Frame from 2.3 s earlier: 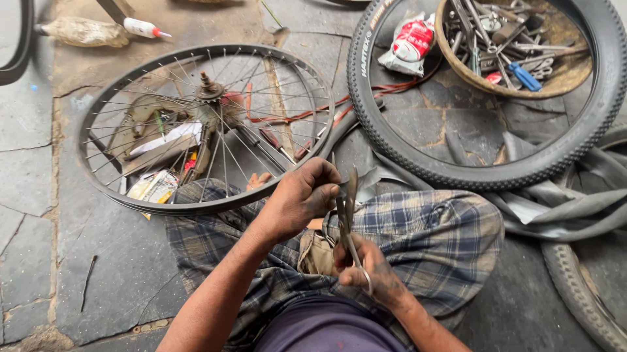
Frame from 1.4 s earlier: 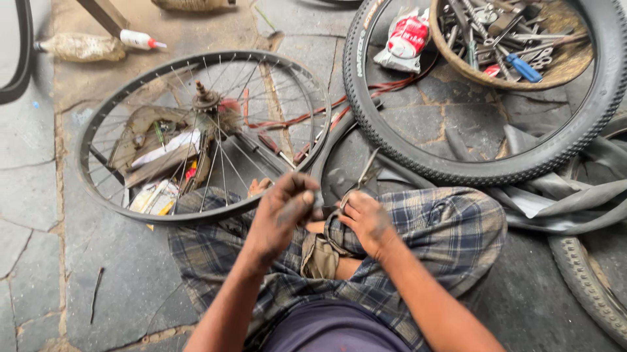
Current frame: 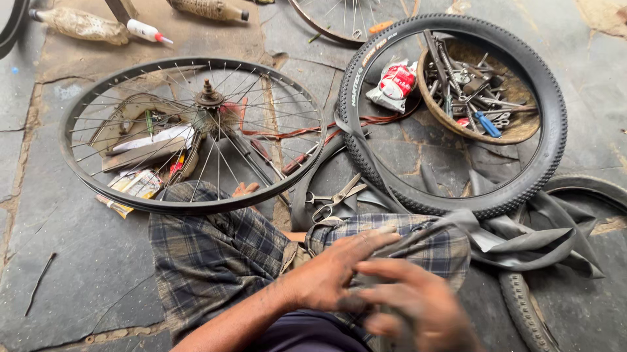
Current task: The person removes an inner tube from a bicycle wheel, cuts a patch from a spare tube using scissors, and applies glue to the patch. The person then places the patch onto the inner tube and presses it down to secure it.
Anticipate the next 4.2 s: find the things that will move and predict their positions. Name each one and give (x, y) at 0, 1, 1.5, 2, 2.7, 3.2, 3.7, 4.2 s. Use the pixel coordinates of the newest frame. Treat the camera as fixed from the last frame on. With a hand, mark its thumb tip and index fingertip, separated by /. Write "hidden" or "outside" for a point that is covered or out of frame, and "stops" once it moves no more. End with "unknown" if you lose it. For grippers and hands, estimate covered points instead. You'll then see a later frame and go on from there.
long grey rubber strip: (377, 262) (189, 335) (243, 313) (307, 275) (326, 224) (330, 220) (337, 218) (328, 220)
left hand: (369, 301)/(389, 234) outside (175, 329)/(139, 288) (242, 275)/(238, 264) (311, 210)/(318, 199) (321, 216)/(327, 220) (333, 229)/(339, 217) (320, 215)/(333, 211)
right hand: (387, 331)/(379, 296) (395, 166)/(397, 171) (340, 181)/(357, 174) (355, 182)/(355, 173) (449, 292)/(448, 275) (338, 211)/(343, 199) (341, 223)/(346, 215) (328, 230)/(334, 219)

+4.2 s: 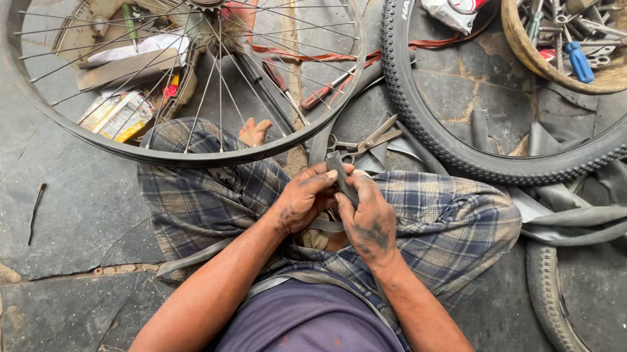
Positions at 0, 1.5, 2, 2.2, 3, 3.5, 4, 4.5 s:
long grey rubber strip: (342, 181) (339, 182) (330, 179) (330, 177) (343, 206) (344, 218) (339, 203) (339, 197)
wooden stick with sandpaper: (128, 69) (128, 69) (128, 69) (128, 69) (128, 69) (128, 69) (124, 60) (112, 67)
left hand: (333, 173)/(349, 169) (319, 169)/(336, 160) (319, 167)/(332, 159) (319, 171)/(333, 159) (338, 185)/(345, 167) (258, 221)/(255, 198) (124, 105)/(109, 72) (134, 83)/(114, 46)
right hand: (340, 195)/(350, 182) (355, 180)/(355, 184) (332, 198)/(337, 194) (334, 199)/(337, 195) (347, 198)/(354, 185) (356, 191)/(350, 184) (352, 188)/(349, 179) (347, 186)/(341, 180)

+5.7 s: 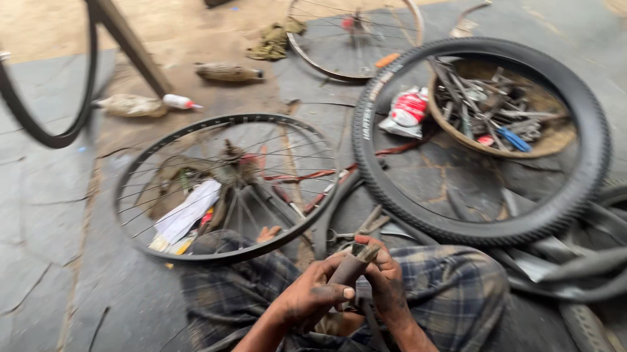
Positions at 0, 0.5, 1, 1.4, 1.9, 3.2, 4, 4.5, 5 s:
long grey rubber strip: (365, 298) (357, 287) (357, 297) (311, 291) (320, 292) (337, 310) (326, 291) (328, 304) (340, 324)
wooden stick with sandpaper: (345, 276) (342, 253) (336, 252) (348, 279) (352, 299) (347, 286) (377, 237) (351, 312) (354, 282)
left hand: (349, 292)/(361, 270) (341, 246)/(359, 246) (338, 247)/(347, 249) (334, 249)/(334, 218) (329, 251)/(336, 228) (339, 267)/(341, 257) (330, 275)/(336, 265) (336, 279)/(346, 269) (342, 285)/(350, 278)
right hand: (364, 263)/(355, 259) (363, 248)/(358, 241) (343, 257)/(342, 248) (356, 266)/(339, 259) (361, 286)/(345, 260) (342, 277)/(355, 235) (373, 215)/(378, 195) (367, 271)/(368, 242) (361, 249)/(367, 224)

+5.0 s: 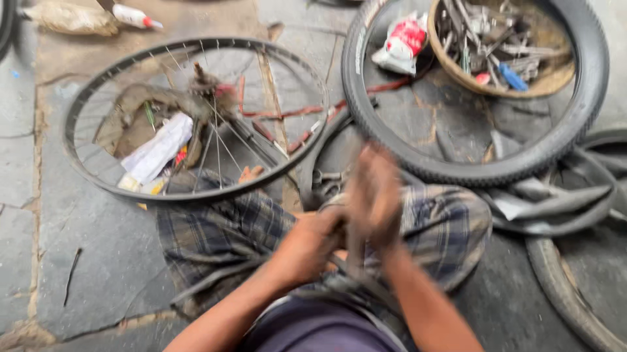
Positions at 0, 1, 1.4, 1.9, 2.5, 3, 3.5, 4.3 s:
long grey rubber strip: (335, 260) (321, 200) (316, 203) (319, 207) (321, 256) (323, 224) (322, 219) (327, 254)
wooden stick with sandpaper: (356, 220) (380, 144) (374, 158) (366, 216) (334, 176) (356, 145) (373, 149) (364, 148)
left hand: (336, 223)/(344, 216) (320, 204)/(330, 188) (317, 211)/(324, 203) (317, 215)/(328, 199) (319, 228)/(332, 209) (323, 233)/(337, 212) (321, 231)/(334, 208) (328, 229)/(345, 204)
right hand: (358, 186)/(366, 159) (378, 127)/(389, 107) (370, 143)/(381, 122) (368, 167)/(371, 144) (339, 167)/(344, 146) (358, 134)/(370, 110) (372, 143)/(380, 123) (369, 138)/(380, 115)

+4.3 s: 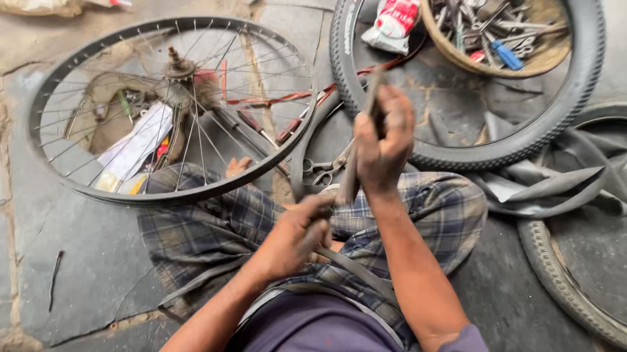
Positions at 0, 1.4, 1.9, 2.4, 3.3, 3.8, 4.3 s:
long grey rubber strip: (323, 249) (321, 199) (313, 197) (306, 230) (333, 248) (313, 214) (317, 204)
wooden stick with sandpaper: (361, 137) (376, 183) (347, 245) (325, 236) (346, 174) (345, 204) (338, 204)
left hand: (324, 223)/(341, 196) (319, 211)/(331, 193) (312, 209)/(320, 198) (311, 215)/(321, 195) (328, 233)/(346, 210) (317, 209)/(320, 207) (314, 211)/(327, 214)
right hand: (366, 126)/(377, 100) (373, 159)/(380, 134) (354, 196)/(354, 170) (331, 179)/(332, 155) (350, 160)/(357, 134) (336, 194)/(327, 166) (325, 198)/(322, 167)

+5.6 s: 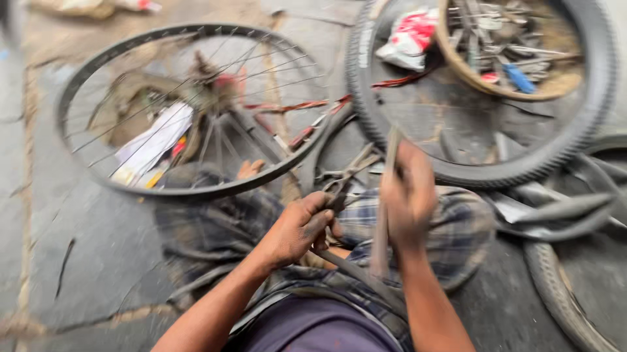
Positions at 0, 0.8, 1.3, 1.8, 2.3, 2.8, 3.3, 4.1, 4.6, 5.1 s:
long grey rubber strip: (335, 203) (325, 206) (320, 208) (317, 204) (306, 230) (306, 209) (318, 226) (315, 248) (334, 274) (358, 268)
wooden stick with sandpaper: (386, 201) (386, 154) (371, 196) (358, 237) (332, 262) (381, 202) (336, 164) (341, 257) (358, 223) (385, 188)
left hand: (330, 212)/(340, 206) (318, 219)/(331, 197) (312, 220)/(327, 194) (309, 220)/(324, 200) (306, 225)/(322, 207) (299, 217)/(317, 200) (310, 228)/(327, 202) (317, 237)/(335, 215) (336, 267)/(356, 240) (352, 267)/(376, 237)
right hand: (386, 168)/(391, 145) (379, 138)/(393, 116) (366, 167)/(372, 145) (359, 195)/(361, 163) (340, 217)/(342, 182) (378, 180)/(385, 155) (336, 143)/(348, 121) (346, 205)/(350, 178) (363, 208)/(364, 179) (387, 164)/(391, 153)

